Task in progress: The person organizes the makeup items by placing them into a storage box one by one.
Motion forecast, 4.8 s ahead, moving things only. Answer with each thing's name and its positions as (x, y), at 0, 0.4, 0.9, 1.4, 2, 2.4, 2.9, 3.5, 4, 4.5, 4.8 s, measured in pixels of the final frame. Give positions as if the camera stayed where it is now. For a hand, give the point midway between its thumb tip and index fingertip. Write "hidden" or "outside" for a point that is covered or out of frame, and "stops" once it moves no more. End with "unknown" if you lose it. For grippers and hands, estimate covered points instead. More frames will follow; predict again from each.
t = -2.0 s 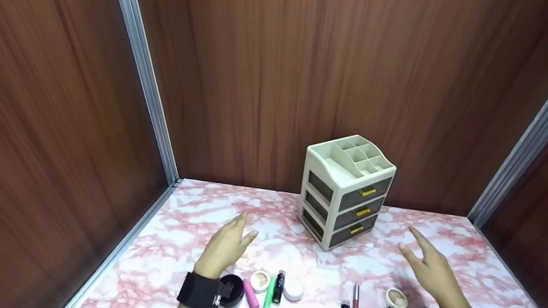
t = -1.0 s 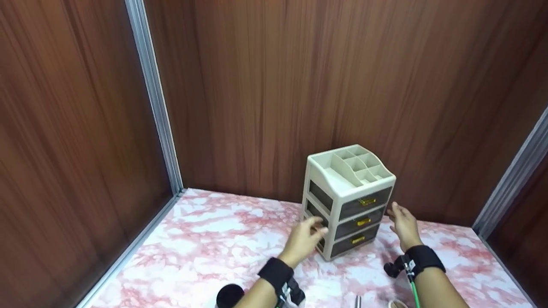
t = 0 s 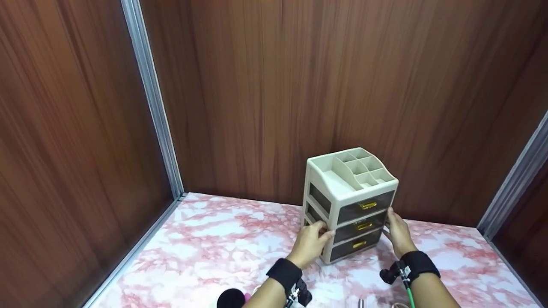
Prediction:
cream makeup organizer with drawers: (348, 205) (349, 209) (342, 211) (332, 215) stops
translucent drawer with gold handle: (366, 206) (366, 206) (366, 206) (366, 206) (366, 206) (366, 206) (366, 206) (318, 220) (318, 222) (318, 228) (319, 234)
left hand: (336, 230) (328, 229) (315, 232) (299, 232) (295, 232) (289, 226) stops
right hand: (395, 207) (393, 215) (383, 225) (370, 237) (367, 240) (379, 225) (355, 227) (336, 224) (337, 226) (338, 238) (339, 248)

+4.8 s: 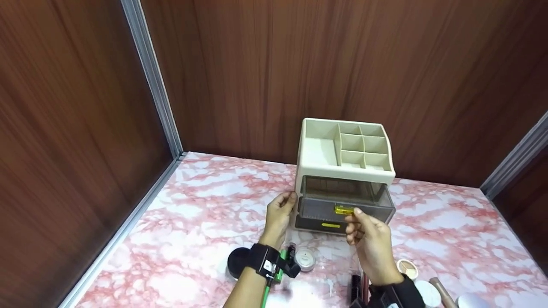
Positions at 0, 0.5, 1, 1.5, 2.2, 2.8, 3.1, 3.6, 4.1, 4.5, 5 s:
translucent drawer with gold handle: (346, 200) (347, 208) stops
right hand: (355, 211) (356, 228) (354, 235) (357, 234) (406, 216) (409, 229) (413, 230) (408, 258) (406, 265) (405, 265) (408, 255)

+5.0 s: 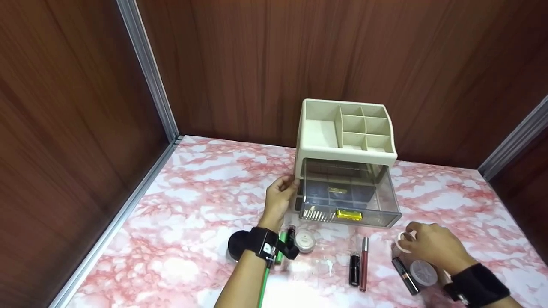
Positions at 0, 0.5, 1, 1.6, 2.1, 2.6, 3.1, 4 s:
small round beige concealer pot: (406, 242) (427, 205) (393, 184) (333, 191) (320, 188) (313, 199) (313, 199) (315, 204)
right hand: (406, 235) (426, 204) (394, 179) (334, 185) (322, 185) (318, 193) (317, 195) (322, 191)

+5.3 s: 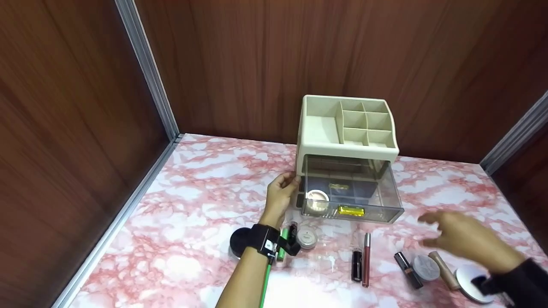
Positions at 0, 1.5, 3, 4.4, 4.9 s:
round jar with white lid: (426, 268) (423, 264) (436, 251) (395, 180) (362, 182)
right hand: (421, 228) (423, 265) (435, 246) (390, 173) (359, 181)

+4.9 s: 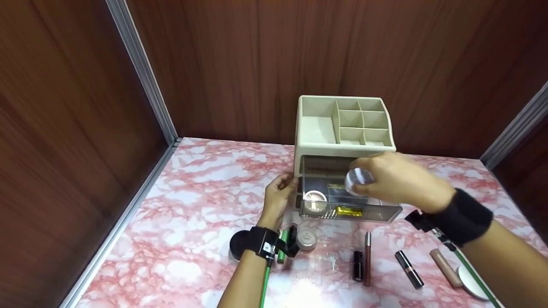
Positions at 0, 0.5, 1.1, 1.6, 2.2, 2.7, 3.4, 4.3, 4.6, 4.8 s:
round jar with white lid: (359, 181) (346, 189) (342, 195) stops
right hand: (356, 181) (343, 190) (338, 190) (341, 193) (352, 186) (367, 206) (345, 248) (314, 241) (308, 235) (306, 236)

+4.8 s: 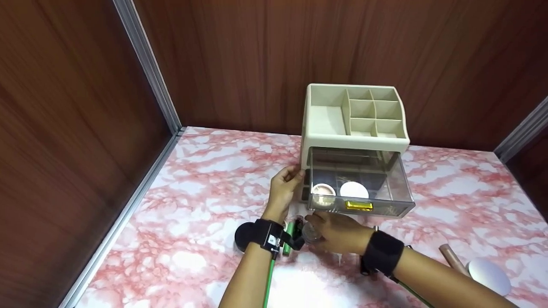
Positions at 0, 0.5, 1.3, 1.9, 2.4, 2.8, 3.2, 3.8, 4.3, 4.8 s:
clear round powder jar: (312, 231) (318, 235) (337, 273) (372, 245) (394, 181) (391, 174) (384, 173) (381, 183) (382, 190) (381, 192)
right hand: (312, 229) (321, 235) (339, 269) (374, 244) (396, 177) (392, 169) (385, 170) (384, 184) (387, 188) (386, 190)

